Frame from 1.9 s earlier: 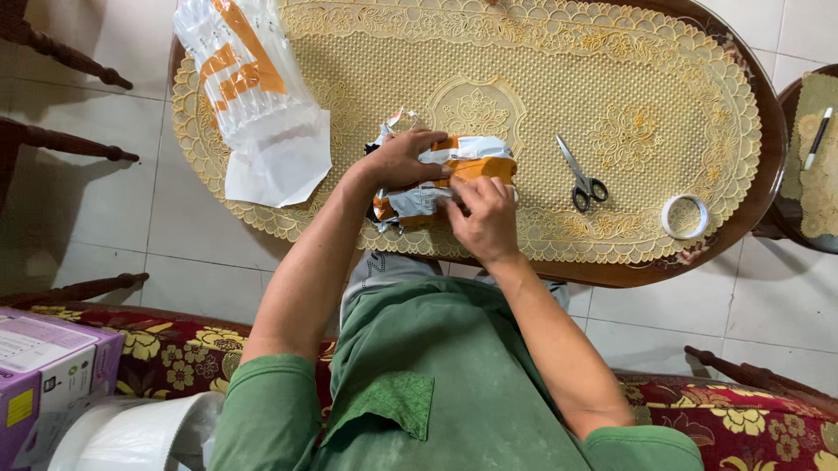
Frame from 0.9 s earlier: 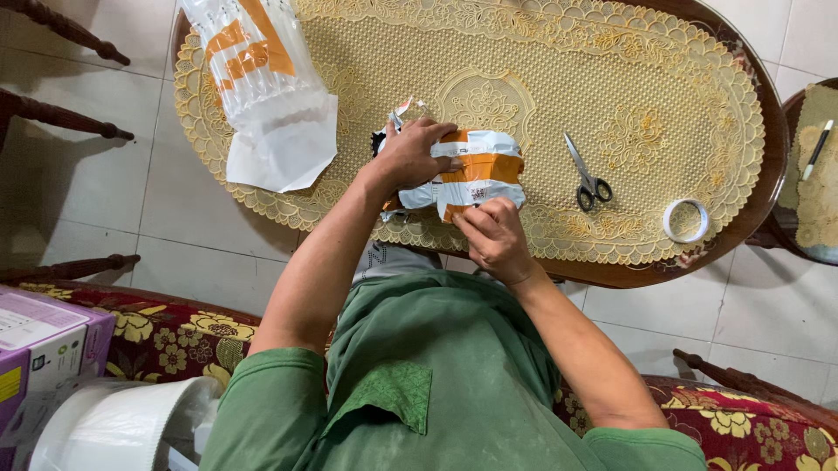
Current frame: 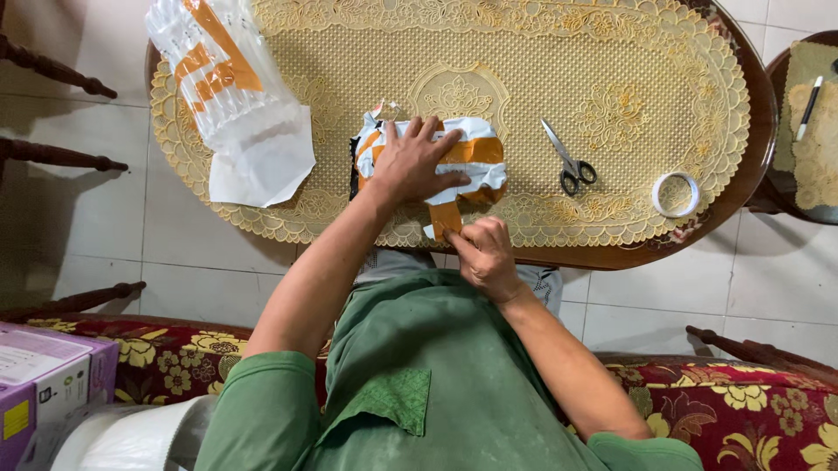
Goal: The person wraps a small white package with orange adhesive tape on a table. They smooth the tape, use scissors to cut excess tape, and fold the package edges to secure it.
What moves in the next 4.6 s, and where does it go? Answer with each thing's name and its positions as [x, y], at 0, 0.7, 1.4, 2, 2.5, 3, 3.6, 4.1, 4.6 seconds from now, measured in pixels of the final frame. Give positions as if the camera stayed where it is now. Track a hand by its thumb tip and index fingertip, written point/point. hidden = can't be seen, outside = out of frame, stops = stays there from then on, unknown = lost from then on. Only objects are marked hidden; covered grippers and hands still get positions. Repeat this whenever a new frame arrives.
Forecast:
white plastic package with orange tape: [431, 162] [426, 152] [437, 138] [435, 133] [431, 138] [430, 130] [422, 121] [425, 122] [427, 177]
orange tape strip with white label scrap: [445, 220] [441, 156] [443, 129] [435, 144] [432, 153] [433, 143] [411, 124] [417, 118] [425, 160]
left hand: [468, 184]/[458, 132] [434, 117]/[445, 96] [444, 141]/[427, 119] [421, 135]/[412, 135] [354, 127]/[337, 121] [408, 127]/[374, 134] [371, 99]/[367, 120] [373, 93]/[370, 105] [384, 137]/[375, 165]
right hand: [458, 245]/[448, 233] [448, 156]/[448, 149] [449, 100]/[455, 111] [508, 117]/[500, 105] [520, 116]/[492, 108] [514, 109]/[475, 106] [519, 117]/[487, 104] [457, 150]/[465, 104] [474, 203]/[481, 156]

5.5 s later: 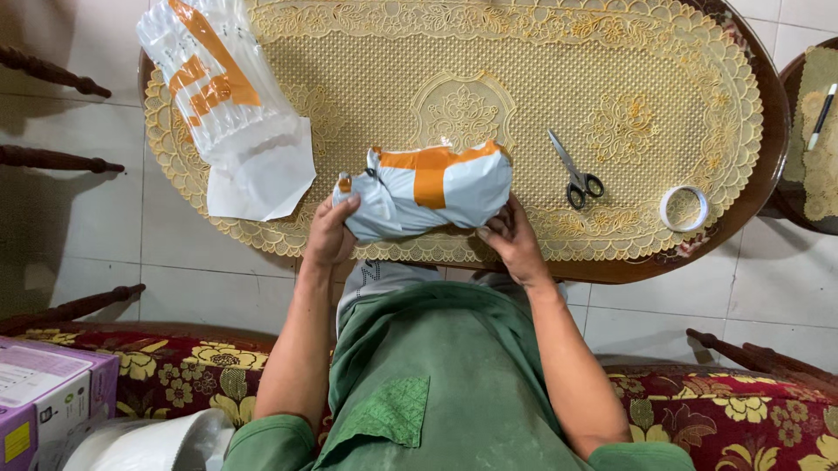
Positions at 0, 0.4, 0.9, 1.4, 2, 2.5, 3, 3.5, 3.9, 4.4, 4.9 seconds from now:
white plastic package with orange tape: [427, 191] [431, 212] [436, 218] [425, 218] [443, 231] [441, 226] [447, 225] [444, 222] stops
orange tape strip with white label scrap: [431, 170] [433, 198] [436, 204] [432, 220] [439, 228] [435, 223] [439, 220] [444, 213] stops
left hand: [354, 201]/[363, 194] [356, 255]/[349, 258] [357, 264]/[356, 263] [362, 220]/[362, 221] [380, 241]/[384, 243] [377, 235]/[379, 234] [376, 233]/[381, 231] stops
right hand: [485, 230]/[499, 190] [539, 204]/[511, 199] [450, 150]/[462, 163] [398, 195]/[394, 185] [522, 195]/[513, 182] [508, 228]/[511, 223] [539, 209]/[535, 204] [473, 226]/[473, 210] [430, 260]/[424, 236] [460, 191]/[470, 183] [425, 177]/[438, 135]

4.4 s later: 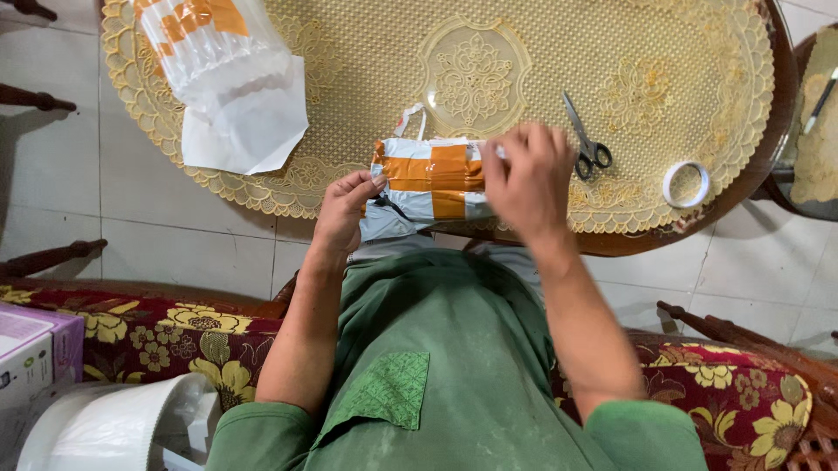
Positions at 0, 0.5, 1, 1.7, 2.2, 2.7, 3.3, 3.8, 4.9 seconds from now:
white plastic package with orange tape: [448, 183] [446, 186] [448, 185] [448, 188] [457, 193] [449, 198] [443, 188] [452, 188] [466, 186]
orange tape strip with white label scrap: [448, 171] [449, 173] [449, 160] [439, 180] [440, 188] [450, 208] [443, 190] [453, 203] [455, 199]
left hand: [379, 182]/[382, 184] [380, 186]/[384, 187] [381, 185]/[383, 188] [382, 188]/[383, 192] [391, 185]/[376, 192] [441, 172]/[429, 153] [437, 166]/[424, 139] [441, 164]/[433, 140] [488, 148]/[492, 137]
right hand: [478, 150]/[488, 143] [440, 132]/[454, 88] [451, 115]/[456, 66] [444, 216]/[434, 151] [447, 201]/[445, 182] [472, 192]/[472, 189] [458, 182]/[455, 180] [463, 222]/[457, 210] [464, 220]/[459, 205]

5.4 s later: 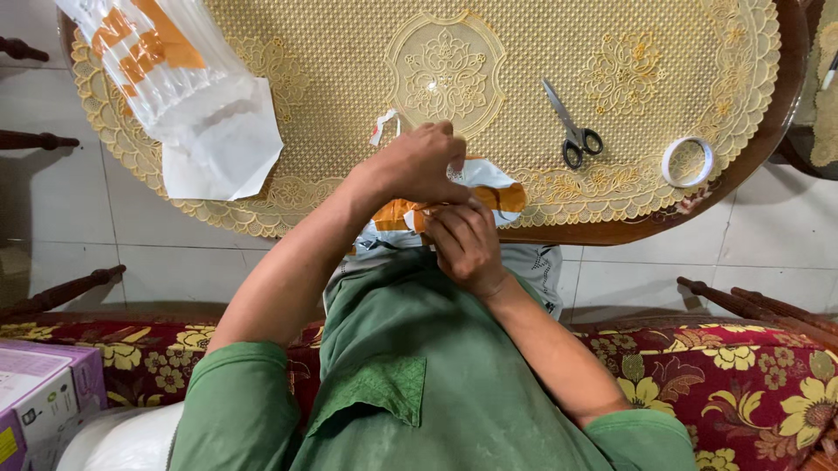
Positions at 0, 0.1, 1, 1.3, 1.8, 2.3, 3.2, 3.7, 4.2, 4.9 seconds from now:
white plastic package with orange tape: [443, 200] [441, 199] [432, 202] [430, 206] [415, 207] [425, 204] [432, 201] [423, 207] [420, 150] [416, 125]
orange tape strip with white label scrap: [423, 218] [424, 217] [424, 226] [427, 224] [425, 202] [428, 214] [437, 223] [440, 224] [419, 155] [426, 162]
left hand: [467, 199]/[449, 169] [472, 193]/[460, 153] [457, 186]/[447, 168] [456, 186]/[448, 165] [407, 212]/[419, 199] [410, 199]/[407, 196] [409, 194]/[408, 192] [429, 220]/[424, 211] [400, 135]/[391, 132] [381, 99]/[369, 105]
right hand: [431, 230]/[429, 220] [432, 231]/[429, 217] [442, 252]/[430, 238] [445, 239]/[436, 231] [432, 193]/[435, 185] [443, 216]/[439, 212] [466, 242]/[449, 233] [471, 217]/[455, 212] [447, 164]/[430, 157] [457, 188]/[442, 183]

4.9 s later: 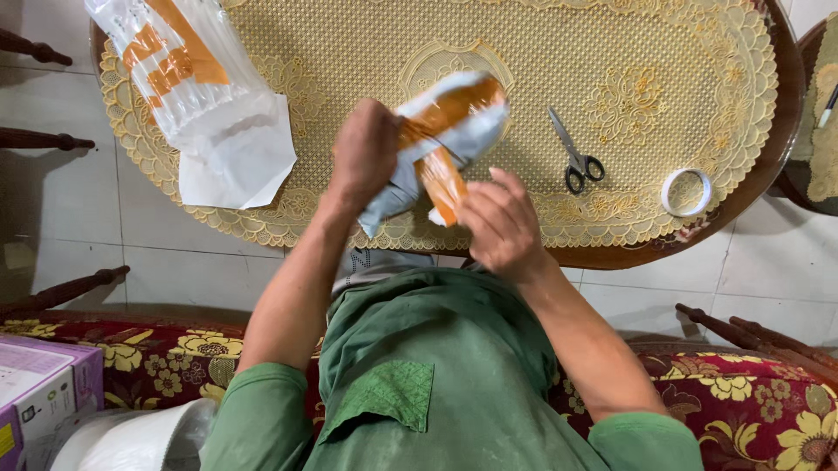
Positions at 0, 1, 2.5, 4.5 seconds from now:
white plastic package with orange tape: [432, 147] [381, 109] [412, 56] [412, 56]
orange tape strip with white label scrap: [443, 184] [558, 185] outside outside
left hand: [400, 122]/[389, 127] [324, 73]/[313, 87] outside outside
right hand: [471, 210]/[457, 205] [607, 202]/[599, 195] outside [541, 2]/outside

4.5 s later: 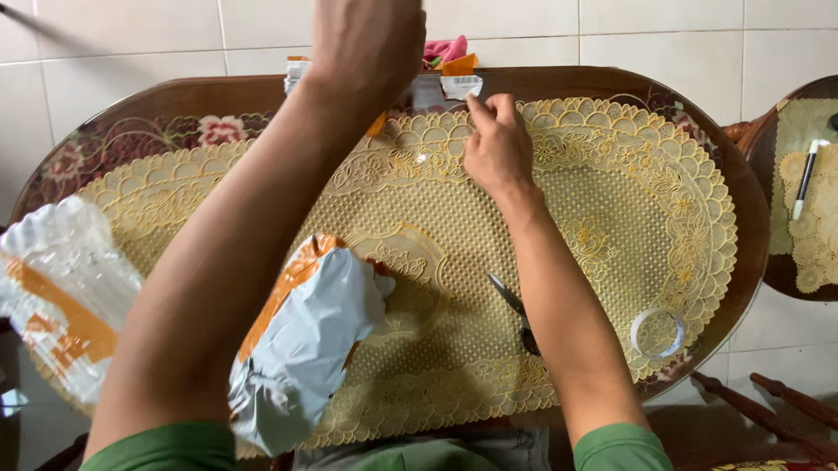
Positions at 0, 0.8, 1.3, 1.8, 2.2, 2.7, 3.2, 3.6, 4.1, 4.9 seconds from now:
white plastic package with orange tape: [308, 340] [286, 368] [285, 431] [353, 416] [344, 419] [341, 426] [353, 407] [361, 403] [356, 422] [360, 464]
orange tape strip with white label scrap: [460, 76] [461, 112] [461, 112] [461, 112] hidden hidden hidden hidden hidden hidden
left hand: [412, 30]/[397, 17] [352, 376]/[264, 309] [281, 398]/[276, 321] [324, 331]/[346, 323] [334, 317]/[355, 309] [324, 347]/[338, 326] [327, 300]/[342, 302] [313, 318]/[322, 332] [265, 341]/[273, 344] [366, 388]/[346, 358]
right hand: [475, 133]/[471, 98] [394, 271]/[394, 241] [399, 301]/[396, 251] [465, 345]/[407, 307] [435, 371]/[399, 328] [435, 372]/[413, 330] [414, 380]/[410, 355] [428, 353]/[424, 353] [428, 350]/[426, 355] [431, 389]/[434, 379]

